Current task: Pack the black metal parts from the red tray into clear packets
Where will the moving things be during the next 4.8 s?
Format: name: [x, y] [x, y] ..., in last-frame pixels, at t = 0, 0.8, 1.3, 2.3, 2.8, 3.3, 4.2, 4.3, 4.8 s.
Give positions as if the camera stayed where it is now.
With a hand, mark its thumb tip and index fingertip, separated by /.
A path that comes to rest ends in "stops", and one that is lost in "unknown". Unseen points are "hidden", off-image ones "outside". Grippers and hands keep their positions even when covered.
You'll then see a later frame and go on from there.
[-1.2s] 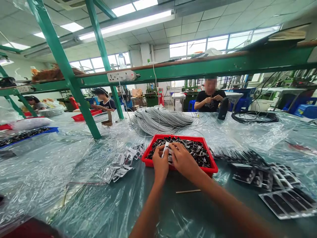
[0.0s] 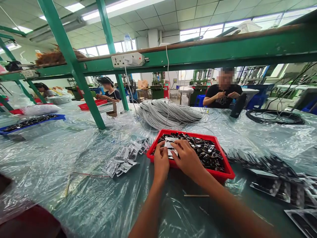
thin wooden stick: [198, 196] [198, 196] [198, 196] [198, 196] [241, 220] outside [217, 186] [206, 182] [203, 173]
clear packet sheet with black parts: [171, 147] [166, 148] [175, 141] [146, 144] hidden hidden hidden hidden hidden
clear packet sheet with black parts: [304, 221] [304, 221] [304, 221] [304, 221] [304, 221] outside [199, 201] [196, 201] [194, 200]
left hand: [166, 147]/[165, 142] [163, 145]/[162, 143] [168, 145]/[170, 147] [145, 143]/[146, 145] unknown
right hand: [174, 149]/[169, 145] [181, 140]/[180, 137] [176, 143]/[176, 145] [175, 147]/[173, 140] [226, 222]/[222, 220] outside/[294, 207] [199, 157]/[191, 172] [192, 163]/[187, 178] [182, 171]/[187, 187]

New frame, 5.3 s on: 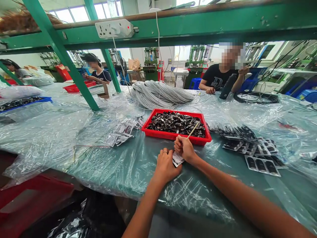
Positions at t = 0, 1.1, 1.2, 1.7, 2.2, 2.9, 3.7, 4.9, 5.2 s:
thin wooden stick: [191, 132] [191, 131] [190, 133] [186, 152] [180, 146] stops
clear packet sheet with black parts: [178, 159] [180, 158] [179, 159] [177, 160] [173, 150] [159, 124] [157, 120] [158, 120] [161, 116]
left hand: [178, 164]/[175, 156] [180, 163]/[176, 152] [180, 163]/[176, 152] [177, 165]/[172, 152] [171, 143]/[172, 145] [160, 119]/[159, 119] [157, 120]/[154, 118] [154, 118]/[153, 118] [156, 119]/[156, 115]
right hand: [178, 136]/[182, 146] [177, 135]/[182, 144] [178, 138]/[183, 147] [195, 154]/[193, 154] [186, 145]/[179, 142] [160, 122]/[159, 124] [159, 125]/[154, 120] [160, 121]/[164, 114] [161, 118]/[164, 111]

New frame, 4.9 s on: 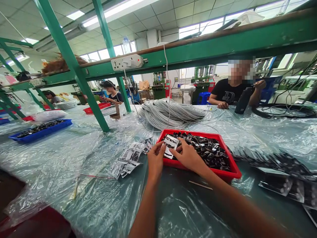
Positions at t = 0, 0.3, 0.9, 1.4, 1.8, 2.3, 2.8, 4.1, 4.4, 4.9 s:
thin wooden stick: [201, 186] [201, 186] [201, 186] [201, 186] [201, 186] [195, 183] outside [215, 173] [213, 179] [222, 168]
clear packet sheet with black parts: [170, 147] [173, 143] [170, 145] [164, 148] [166, 151] [142, 146] hidden hidden hidden hidden
clear packet sheet with black parts: outside outside outside outside outside outside outside [203, 220] [202, 218] [207, 217]
left hand: [165, 145]/[164, 142] [167, 146]/[167, 140] [168, 146]/[165, 143] [163, 147]/[162, 147] [162, 147]/[161, 148] [140, 147]/[138, 143] [158, 145]/[157, 142] [205, 222]/[195, 205] [203, 218]/[194, 205] [207, 220]/[197, 201]
right hand: [172, 148]/[176, 137] [173, 145]/[176, 134] [169, 151]/[174, 145] [167, 154]/[170, 153] [171, 152]/[170, 154] [196, 181]/[193, 182] outside [194, 177]/[200, 194] [191, 183]/[199, 200] [203, 172]/[212, 186]

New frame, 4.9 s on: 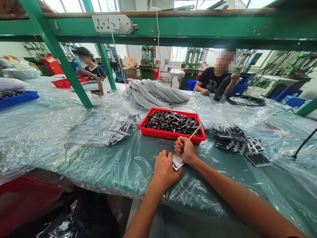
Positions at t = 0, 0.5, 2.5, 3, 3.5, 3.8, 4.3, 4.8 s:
thin wooden stick: [193, 134] [189, 141] [186, 168] stops
clear packet sheet with black parts: [178, 161] [175, 162] [211, 186] [192, 150] [169, 122] [159, 118] [163, 124] [159, 118]
left hand: [178, 167]/[173, 158] [179, 165]/[174, 160] [211, 202]/[209, 177] [187, 151]/[187, 147] [168, 118]/[169, 120] [160, 119]/[161, 120] [160, 121]/[161, 123] [157, 120]/[155, 118]
right hand: [179, 137]/[184, 146] [175, 146]/[181, 156] unknown

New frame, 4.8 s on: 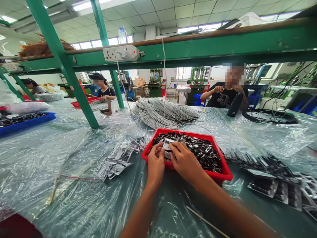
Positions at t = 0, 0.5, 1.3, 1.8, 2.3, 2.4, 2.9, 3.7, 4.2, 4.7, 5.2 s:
thin wooden stick: [207, 221] [207, 221] [207, 221] [207, 221] [207, 221] [207, 221] [207, 221] [215, 219] [212, 223] [207, 222] [204, 223]
clear packet sheet with black parts: [168, 149] [169, 150] [173, 143] [173, 149] [171, 150] [170, 152] [142, 141] hidden hidden hidden hidden
left hand: [165, 148]/[163, 144] [166, 147]/[163, 144] [167, 146]/[168, 148] [172, 151]/[169, 152] [170, 153]/[168, 154] [170, 152]/[167, 154] [143, 141]/[141, 143] [195, 153]/[190, 141] [185, 152]/[184, 142] [190, 133]/[187, 129] [212, 151]/[207, 140]
right hand: [173, 152]/[166, 146] [177, 145]/[176, 148] [176, 144]/[175, 148] [167, 156]/[174, 156] [166, 157]/[175, 159] [169, 156]/[175, 159] [176, 145]/[172, 136] [228, 226]/[221, 226] [229, 233]/[219, 230] [221, 224]/[216, 226] [212, 222]/[213, 223]

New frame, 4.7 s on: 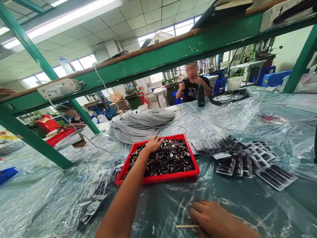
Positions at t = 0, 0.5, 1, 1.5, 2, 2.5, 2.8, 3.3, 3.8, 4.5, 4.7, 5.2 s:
thin wooden stick: [191, 226] [190, 227] [189, 227] [191, 229] [192, 229] [225, 155] [217, 158] [169, 211] outside [168, 196] [164, 194] [156, 206]
clear packet sheet with black parts: [226, 165] [226, 165] [226, 165] [226, 165] [226, 165] [226, 163] [226, 164] [176, 219] [175, 222] [173, 224] [172, 223] [177, 205]
left hand: [164, 140]/[162, 136] [182, 151]/[180, 141] [188, 153]/[184, 139] [167, 163]/[162, 147] [162, 167]/[159, 150] [161, 191]/[165, 187] outside outside/[162, 220] outside/[160, 224] [177, 233]/[167, 216] [175, 233]/[163, 210] [173, 233]/[161, 207]
right hand: [201, 223]/[197, 226] [196, 223]/[195, 224] [200, 222]/[195, 223] [206, 230]/[195, 227] [205, 231]/[196, 231] [221, 160]/[216, 152] [221, 161]/[212, 154] [177, 213]/[180, 217] outside/[171, 229] [156, 197]/[169, 214] [154, 199]/[166, 215] [150, 218]/[165, 232]

